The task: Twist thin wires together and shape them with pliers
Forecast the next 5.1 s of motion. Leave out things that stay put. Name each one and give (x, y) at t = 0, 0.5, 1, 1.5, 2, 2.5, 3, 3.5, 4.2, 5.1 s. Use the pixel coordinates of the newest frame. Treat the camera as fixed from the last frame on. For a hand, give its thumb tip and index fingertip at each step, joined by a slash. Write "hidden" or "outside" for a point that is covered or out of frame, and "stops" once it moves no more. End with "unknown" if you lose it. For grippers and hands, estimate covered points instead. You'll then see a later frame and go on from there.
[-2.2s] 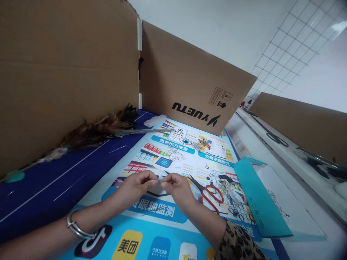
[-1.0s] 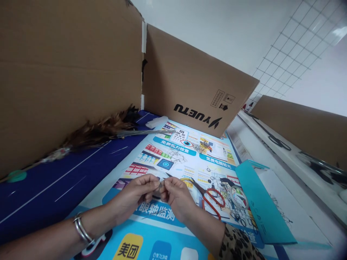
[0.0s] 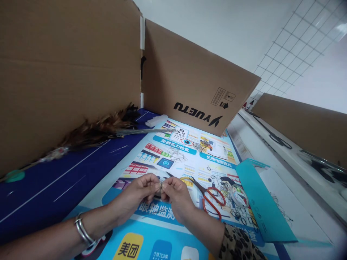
left hand: (163, 183)/(157, 188) (163, 182)/(157, 189) (151, 187)/(150, 189) (148, 185)/(148, 190) (145, 213)/(150, 216) (145, 215)/(152, 214) (145, 209)/(151, 214) (147, 212)/(149, 219) (124, 147)/(121, 145) (106, 144)/(108, 146)
right hand: (162, 184)/(165, 188) (161, 183)/(163, 186) (162, 199)/(160, 201) (158, 212)/(158, 207) (162, 213)/(162, 211) (163, 213)/(165, 213) (163, 219)/(162, 214) (164, 220)/(163, 217) (161, 216)/(165, 217) (161, 211)/(165, 213)

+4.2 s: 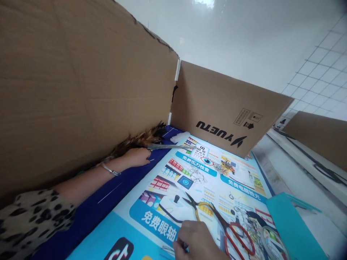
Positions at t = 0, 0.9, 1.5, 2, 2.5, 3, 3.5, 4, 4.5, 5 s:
thin silver wire bundle: hidden hidden hidden hidden hidden hidden hidden hidden (183, 217) (194, 219)
left hand: (151, 161)/(149, 159) (139, 157)/(140, 159) (139, 165)/(140, 166) (139, 168)/(137, 166) (136, 165)/(136, 167) (142, 155)/(141, 156) (144, 166)/(142, 167) (143, 169)/(141, 170) (182, 226)/(175, 226) (176, 241)/(176, 244)
right hand: (177, 247)/(181, 249) (177, 240)/(181, 244) (179, 236)/(183, 244) (179, 239)/(182, 244) (178, 240)/(181, 246) (177, 240)/(181, 245) (179, 240)/(182, 245) (178, 237)/(181, 246) (186, 222)/(184, 214) (202, 219)/(201, 222)

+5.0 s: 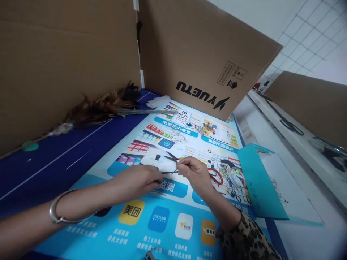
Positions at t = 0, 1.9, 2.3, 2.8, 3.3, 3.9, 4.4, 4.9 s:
thin silver wire bundle: (172, 168) (164, 185) (169, 170) (170, 167) (165, 173) (165, 171) (167, 173) (167, 175)
left hand: (158, 185)/(159, 187) (150, 187)/(149, 195) (167, 171)/(162, 176) (169, 172)/(164, 176) (165, 175)/(162, 179) (165, 178)/(167, 173) (166, 177)/(164, 175) (164, 179)/(165, 178)
right hand: (178, 166)/(178, 168) (172, 171)/(171, 172) (172, 170)/(172, 172) (170, 170)/(171, 172) (165, 175)/(164, 176) (166, 176)/(165, 177) (167, 175)/(167, 176) (167, 178)/(166, 179)

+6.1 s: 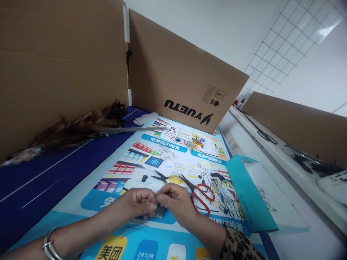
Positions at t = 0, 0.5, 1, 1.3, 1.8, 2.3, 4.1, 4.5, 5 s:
red-handled scissors: (197, 192) (197, 192) (195, 190) (195, 189) (192, 211) (191, 217) (243, 202) (204, 198) (191, 190)
thin silver wire bundle: (158, 192) (156, 191) (158, 190) (158, 191) (166, 194) (170, 203) hidden (173, 190) (147, 190)
left hand: (159, 205)/(151, 211) (157, 199)/(149, 204) (157, 197)/(150, 204) (158, 200)/(152, 203) (166, 206)/(168, 200) (169, 216)/(174, 214) unknown
right hand: (157, 198)/(158, 197) (186, 184)/(182, 185) (202, 198)/(194, 183) (194, 195)/(192, 182) (181, 220)/(183, 202) (175, 227)/(181, 208) (244, 192)/(237, 198) (203, 201)/(204, 188) (196, 193)/(194, 189)

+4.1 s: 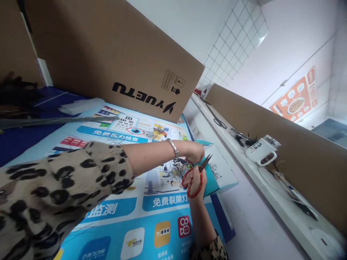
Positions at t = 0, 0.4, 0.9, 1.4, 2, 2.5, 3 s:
red-handled scissors: (196, 174) (165, 180) (152, 176) (146, 173) stops
thin silver wire bundle: hidden (127, 180) (90, 188) (86, 199) (85, 216) (81, 221) (73, 226)
right hand: (198, 166)/(193, 173) (165, 183)/(166, 172) (157, 178)/(156, 175) (101, 197)/(89, 194) (90, 217)/(93, 221) (88, 221)/(93, 224) (89, 216)/(93, 222)

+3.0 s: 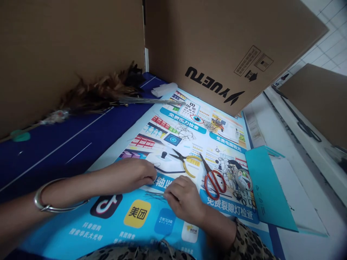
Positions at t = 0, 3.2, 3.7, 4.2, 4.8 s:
left hand: (152, 177)/(153, 183) (83, 131)/(83, 136) (82, 150)/(75, 153) (72, 149)/(76, 154) (77, 144)/(76, 147)

